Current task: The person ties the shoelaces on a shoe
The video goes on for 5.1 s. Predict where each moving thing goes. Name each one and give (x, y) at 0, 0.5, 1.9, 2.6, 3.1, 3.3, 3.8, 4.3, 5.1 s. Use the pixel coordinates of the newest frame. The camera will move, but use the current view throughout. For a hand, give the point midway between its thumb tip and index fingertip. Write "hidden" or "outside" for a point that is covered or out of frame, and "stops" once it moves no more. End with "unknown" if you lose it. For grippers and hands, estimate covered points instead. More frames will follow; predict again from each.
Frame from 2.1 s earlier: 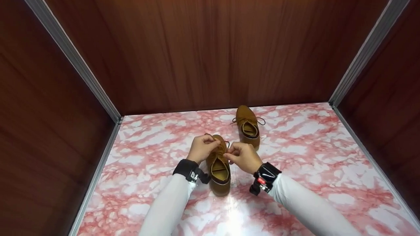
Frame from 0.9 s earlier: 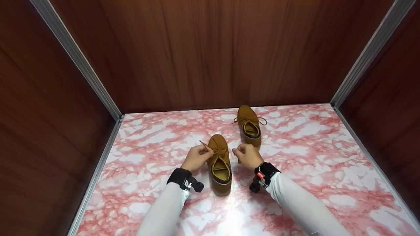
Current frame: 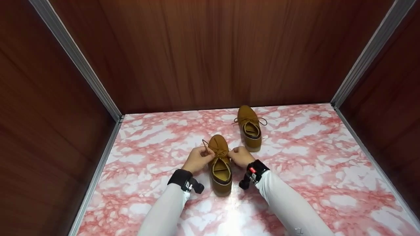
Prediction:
left hand: (217, 153) (217, 154) (217, 149) (211, 137) (209, 136) (209, 137) (204, 139) (199, 143) (201, 155)
right hand: (233, 155) (236, 159) (238, 133) (241, 134) (243, 132) (246, 132) (263, 127) (272, 129) (271, 145)

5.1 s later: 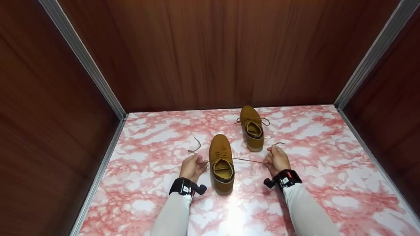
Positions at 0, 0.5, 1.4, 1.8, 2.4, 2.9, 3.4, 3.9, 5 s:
brown shoelace: (222, 157) (223, 158) (223, 157) (222, 157) (223, 156) (227, 152) (227, 153) (227, 153) (231, 148)
left hand: (203, 154) (205, 154) (207, 156) (205, 155) (205, 132) (230, 144) (228, 146) (223, 145) (231, 151)
right hand: (274, 145) (269, 146) (268, 148) (269, 147) (272, 142) (268, 137) (268, 129) (261, 125) (235, 111)

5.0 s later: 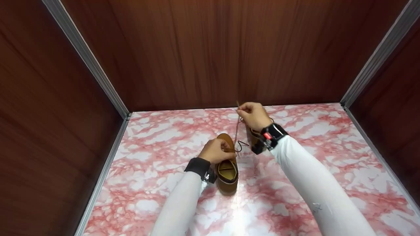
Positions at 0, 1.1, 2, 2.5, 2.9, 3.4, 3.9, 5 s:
brown shoelace: (235, 148) (228, 151) (224, 152) (224, 150) (224, 149) (223, 151) (224, 150) (227, 150)
left hand: (235, 151) (228, 145) (223, 141) (223, 140) (224, 142) (217, 141) (223, 145) (225, 148)
right hand: (239, 110) (245, 137) (229, 150) (226, 153) (225, 152) (230, 148) (232, 148) (235, 145)

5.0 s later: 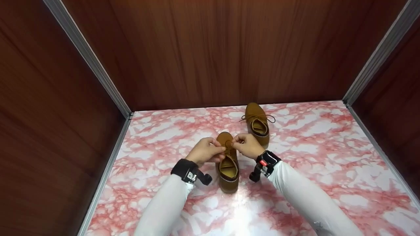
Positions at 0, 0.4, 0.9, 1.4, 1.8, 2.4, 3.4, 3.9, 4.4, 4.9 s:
left hand: (226, 146) (229, 150) (232, 156) (229, 152) (227, 147) (230, 146) (225, 146) (225, 146) (225, 147) (225, 151)
right hand: (236, 143) (236, 143) (236, 142) (236, 142) (234, 142) (236, 141) (236, 155) (235, 146) (231, 148) (232, 147)

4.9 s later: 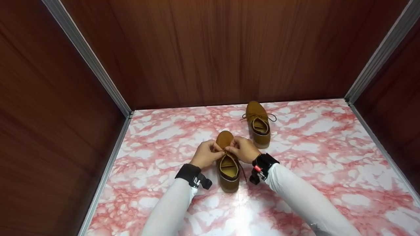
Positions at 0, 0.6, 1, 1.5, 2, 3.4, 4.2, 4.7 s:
left hand: (226, 150) (226, 151) (228, 148) (226, 143) (227, 146) (209, 150) (213, 148) (214, 155)
right hand: (232, 146) (233, 148) (235, 151) (234, 150) (236, 148) (250, 146) (248, 154) (248, 154)

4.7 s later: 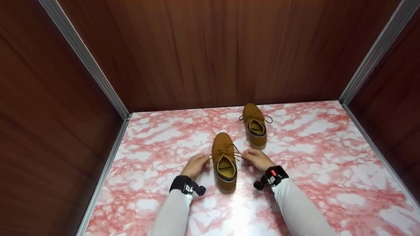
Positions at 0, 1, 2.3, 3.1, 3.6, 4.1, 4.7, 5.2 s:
left hand: (212, 156) (211, 157) (210, 158) (209, 158) (211, 156) (212, 151) (217, 149) (215, 149)

